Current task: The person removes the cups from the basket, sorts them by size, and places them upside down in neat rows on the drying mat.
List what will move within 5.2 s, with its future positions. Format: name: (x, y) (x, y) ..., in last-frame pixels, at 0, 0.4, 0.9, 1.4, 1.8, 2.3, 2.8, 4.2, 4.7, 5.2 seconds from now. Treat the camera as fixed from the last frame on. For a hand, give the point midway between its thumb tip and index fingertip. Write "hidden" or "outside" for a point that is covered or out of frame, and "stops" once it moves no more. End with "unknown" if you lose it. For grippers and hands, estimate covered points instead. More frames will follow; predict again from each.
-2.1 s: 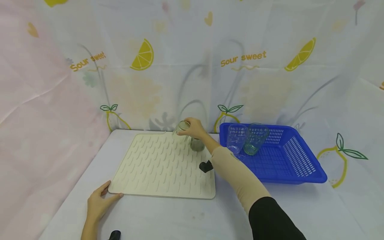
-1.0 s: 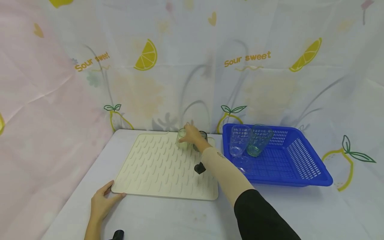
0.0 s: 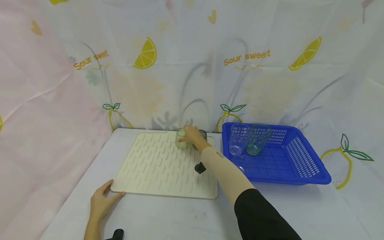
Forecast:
small clear glass: (240, 163) (240, 163) (240, 163) (240, 163) (240, 163) (240, 163) (240, 163) (240, 164) (241, 161) (245, 157)
right hand: (177, 135) (178, 134) (180, 129) (197, 130) (216, 140) (237, 153) (240, 162) (238, 163) (238, 160) (243, 152)

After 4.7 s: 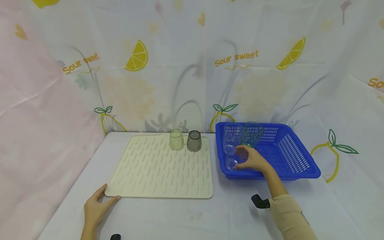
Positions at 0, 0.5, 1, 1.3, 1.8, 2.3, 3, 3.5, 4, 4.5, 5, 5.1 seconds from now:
small clear glass: (235, 159) (238, 155) (240, 153) (242, 152) (243, 153) (241, 154) (235, 154) (230, 154) (223, 154) (216, 155) stops
left hand: (107, 192) (107, 192) (107, 192) (107, 192) (108, 187) (126, 174) (157, 162) (173, 155) (191, 150) (202, 150) (207, 152) (208, 152)
right hand: (232, 159) (236, 150) (239, 149) (240, 149) (241, 149) (238, 151) (232, 151) (227, 151) (219, 152) (212, 153) stops

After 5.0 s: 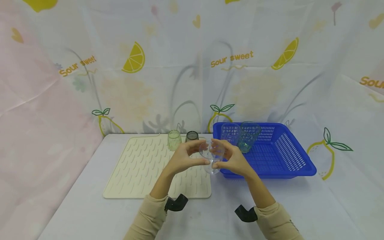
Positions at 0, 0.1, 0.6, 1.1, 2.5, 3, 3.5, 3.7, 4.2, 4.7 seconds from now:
small clear glass: (212, 156) (211, 157) (210, 157) (209, 154) (216, 152) (214, 151) (213, 152) (213, 152) (209, 147) (200, 146)
left hand: (205, 152) (205, 152) (205, 153) (204, 151) (203, 157) (202, 158) (191, 159) (180, 163) (151, 173) (128, 186)
right hand: (208, 152) (209, 152) (208, 152) (207, 162) (221, 148) (218, 146) (216, 147) (214, 146) (209, 142) (199, 142)

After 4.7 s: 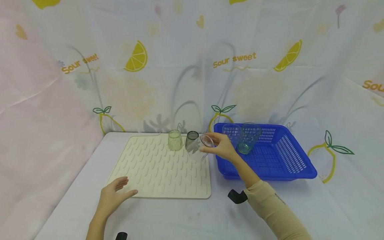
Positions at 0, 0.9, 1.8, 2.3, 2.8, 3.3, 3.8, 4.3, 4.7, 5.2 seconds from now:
small clear glass: (200, 146) (183, 145) (157, 139) (154, 136) (153, 135) (154, 137) (155, 139) stops
left hand: (128, 185) (104, 193) stops
right hand: (200, 143) (178, 141) (150, 135) (148, 130) (147, 130) (148, 132) (150, 134) (151, 135) (150, 133) (155, 135)

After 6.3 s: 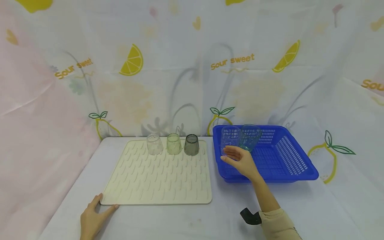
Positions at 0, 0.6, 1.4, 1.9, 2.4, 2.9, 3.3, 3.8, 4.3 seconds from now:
tall green glass: (250, 138) (250, 138) (250, 138) (250, 138) (250, 138) (248, 140) (251, 140) (256, 140) (261, 143)
right hand: (221, 153) (241, 153) (251, 151) (258, 139) (253, 135) (247, 134) (250, 134) (256, 134) (259, 137)

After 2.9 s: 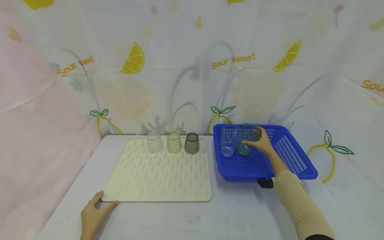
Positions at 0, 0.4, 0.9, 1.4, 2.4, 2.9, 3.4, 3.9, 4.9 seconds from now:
tall green glass: (248, 139) (251, 140) (256, 139) (260, 142) (255, 142) (251, 144) (240, 149) (231, 155) (211, 166)
right hand: (247, 133) (250, 133) (256, 133) (259, 136) (252, 137) (246, 140) (236, 145) (226, 150) (205, 162)

